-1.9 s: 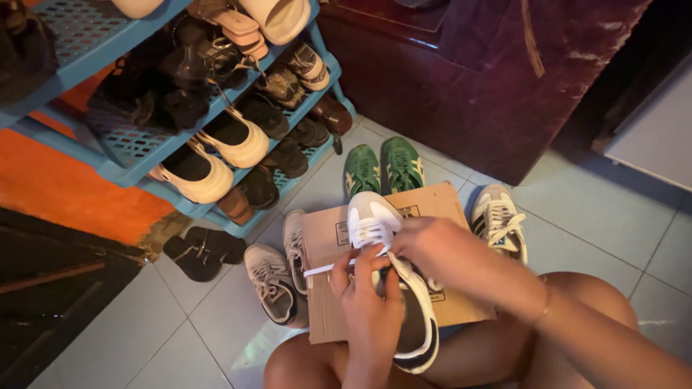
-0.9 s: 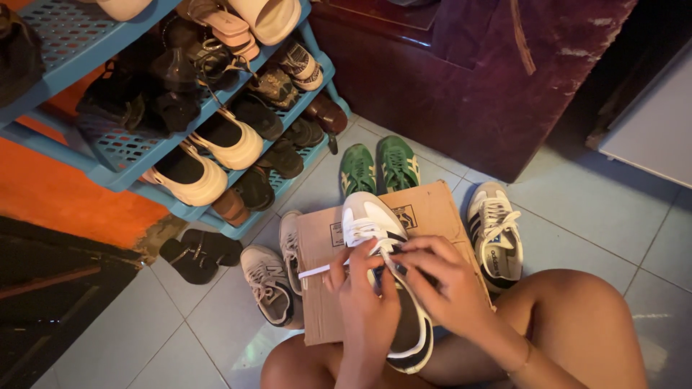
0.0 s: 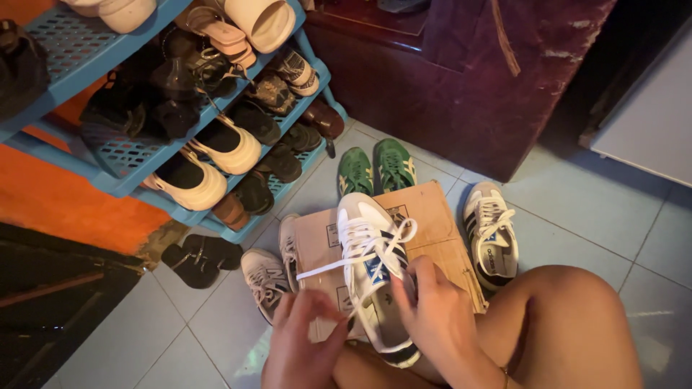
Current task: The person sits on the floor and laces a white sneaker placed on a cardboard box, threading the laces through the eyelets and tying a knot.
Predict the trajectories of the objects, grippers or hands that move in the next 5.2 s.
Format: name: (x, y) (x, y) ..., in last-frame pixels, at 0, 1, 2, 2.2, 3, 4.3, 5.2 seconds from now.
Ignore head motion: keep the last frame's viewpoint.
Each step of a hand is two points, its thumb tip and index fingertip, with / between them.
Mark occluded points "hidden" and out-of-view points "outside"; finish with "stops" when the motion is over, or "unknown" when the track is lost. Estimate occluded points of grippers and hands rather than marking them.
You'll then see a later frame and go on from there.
left hand: (343, 322)/(330, 302) (377, 267)/(368, 243) (377, 268)/(374, 257) (378, 274)/(380, 269) (369, 260)/(364, 226) (331, 343)/(330, 355) (355, 284)/(355, 274)
right hand: (395, 278)/(414, 275) (422, 227)/(417, 224) (397, 281)/(400, 266) (397, 273)/(405, 269) (396, 276)/(403, 271) (395, 272)/(404, 269) (386, 253)/(387, 247)

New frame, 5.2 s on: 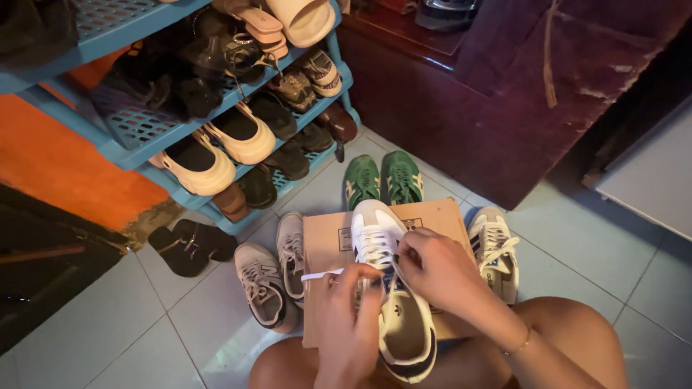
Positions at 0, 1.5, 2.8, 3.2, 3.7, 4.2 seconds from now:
white sneaker with black stripes: (394, 287) (396, 286) (404, 279) (398, 285) (390, 287) (376, 291)
left hand: (376, 290)/(375, 280) (389, 275)/(376, 246) (401, 278)/(399, 274) (404, 292)/(390, 278) (358, 261)/(361, 249) (335, 295)/(329, 295)
right hand: (404, 262)/(404, 257) (406, 257)/(413, 257) (419, 291)/(427, 279) (421, 292)/(432, 275) (406, 298)/(398, 282) (510, 234)/(503, 233)

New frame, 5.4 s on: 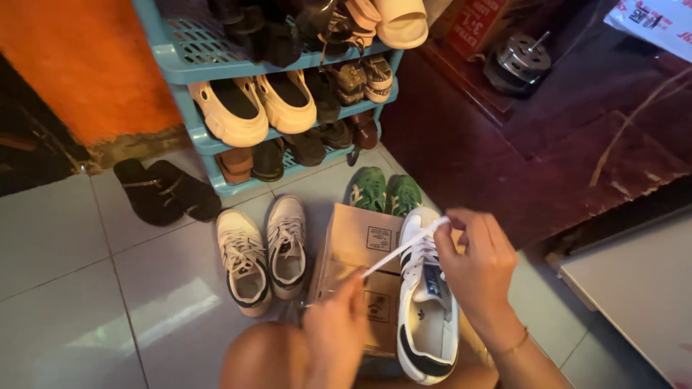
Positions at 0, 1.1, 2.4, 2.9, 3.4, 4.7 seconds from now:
white shoelace: (416, 246) (405, 249) (410, 248) (409, 252) (413, 248) (439, 273)
left hand: (359, 283)/(360, 270) (405, 264)/(404, 254) (417, 270)/(413, 263) (414, 291)/(405, 264) (409, 287)/(404, 261) (408, 290)/(404, 241)
right hand: (446, 221)/(453, 215) (438, 269)/(439, 259) (424, 277)/(425, 265) (427, 283)/(430, 276) (424, 279)/(426, 267) (646, 339)/(635, 342)

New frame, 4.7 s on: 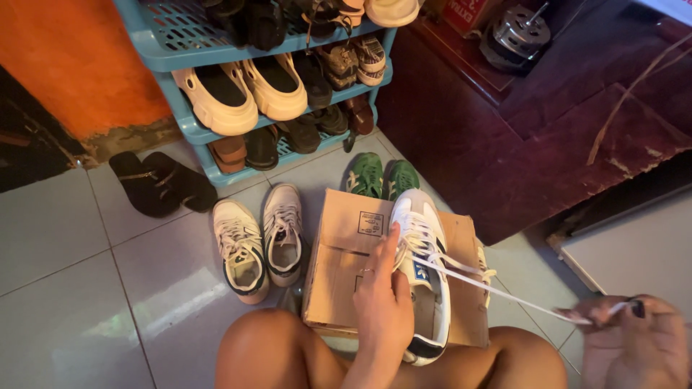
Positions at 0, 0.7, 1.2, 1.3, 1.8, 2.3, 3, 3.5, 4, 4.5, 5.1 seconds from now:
white sneaker with black stripes: (422, 276) (434, 277) (466, 274) (495, 272) (587, 281) (587, 281) (479, 269) (452, 263) (461, 259) stops
white shoelace: (432, 257) (447, 259) (510, 263) (518, 260) (477, 249) (448, 249) (428, 243) (417, 243) (412, 241) (418, 237) (421, 237)
left hand: (398, 277)/(393, 227) (398, 273)/(401, 236) (414, 274)/(416, 234) (448, 276)/(447, 232) (489, 227)/(512, 210) (541, 306)/(547, 262) (323, 248)/(334, 241) (410, 282)/(409, 269) (414, 274)/(414, 258) (426, 270)/(422, 252) (423, 273)/(419, 257)
right hand: (642, 321)/(630, 324) outside outside outside (525, 252)/(517, 237) (538, 225)/(536, 210) (443, 274)/(458, 254) (508, 289)/(489, 278) (496, 292)/(511, 241) (449, 262)/(460, 236) (438, 263)/(441, 249)

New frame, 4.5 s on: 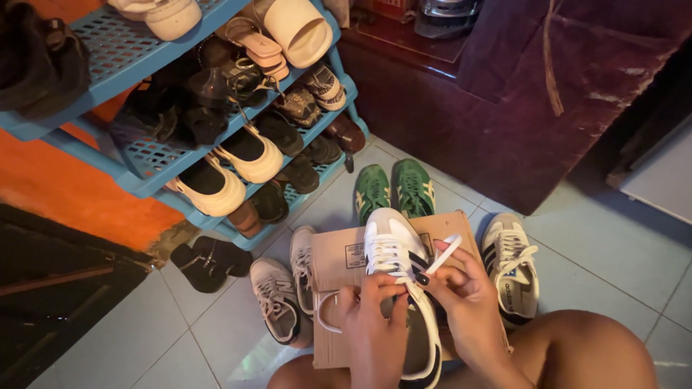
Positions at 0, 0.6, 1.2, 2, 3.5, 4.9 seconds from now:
left hand: (404, 298)/(391, 283) (404, 301)/(392, 288) (403, 299)/(384, 285) (402, 298)/(388, 281) (393, 295)/(378, 290) (400, 288)/(399, 266)
right hand: (430, 279)/(437, 247) (419, 284)/(418, 268) (426, 286)/(423, 281) (426, 296)/(425, 289) (456, 260)/(465, 236) (415, 304)/(427, 290)

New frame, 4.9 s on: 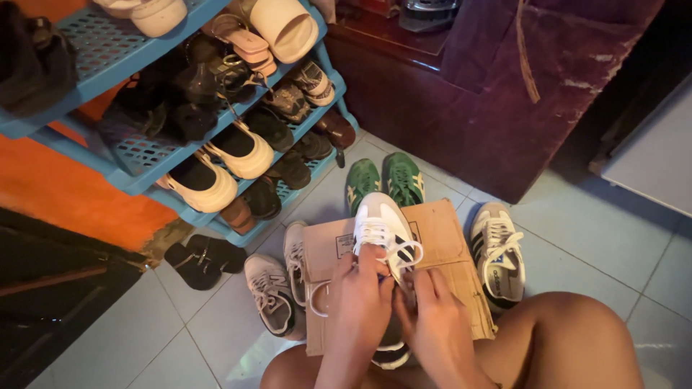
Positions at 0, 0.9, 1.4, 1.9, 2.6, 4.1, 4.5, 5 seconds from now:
white sneaker with black stripes: (389, 277) (373, 284) (371, 289) (361, 292) (393, 284) (375, 289) stops
white shoelace: (384, 244) (360, 255) (362, 262) (349, 267) (369, 261) (351, 259) (358, 256) (354, 261)
left hand: (385, 279)/(383, 257) (381, 337)/(361, 330) (341, 318)/(329, 283) (315, 307)/(312, 293) (299, 334)/(303, 321) (338, 275)/(335, 272) (350, 274)/(345, 274) (350, 278)/(347, 278)
right hand: (399, 293)/(411, 280) (396, 293)/(403, 268) (500, 212)/(481, 219) (366, 303)/(367, 292) (384, 267)/(397, 271) (378, 287)/(380, 269) stops

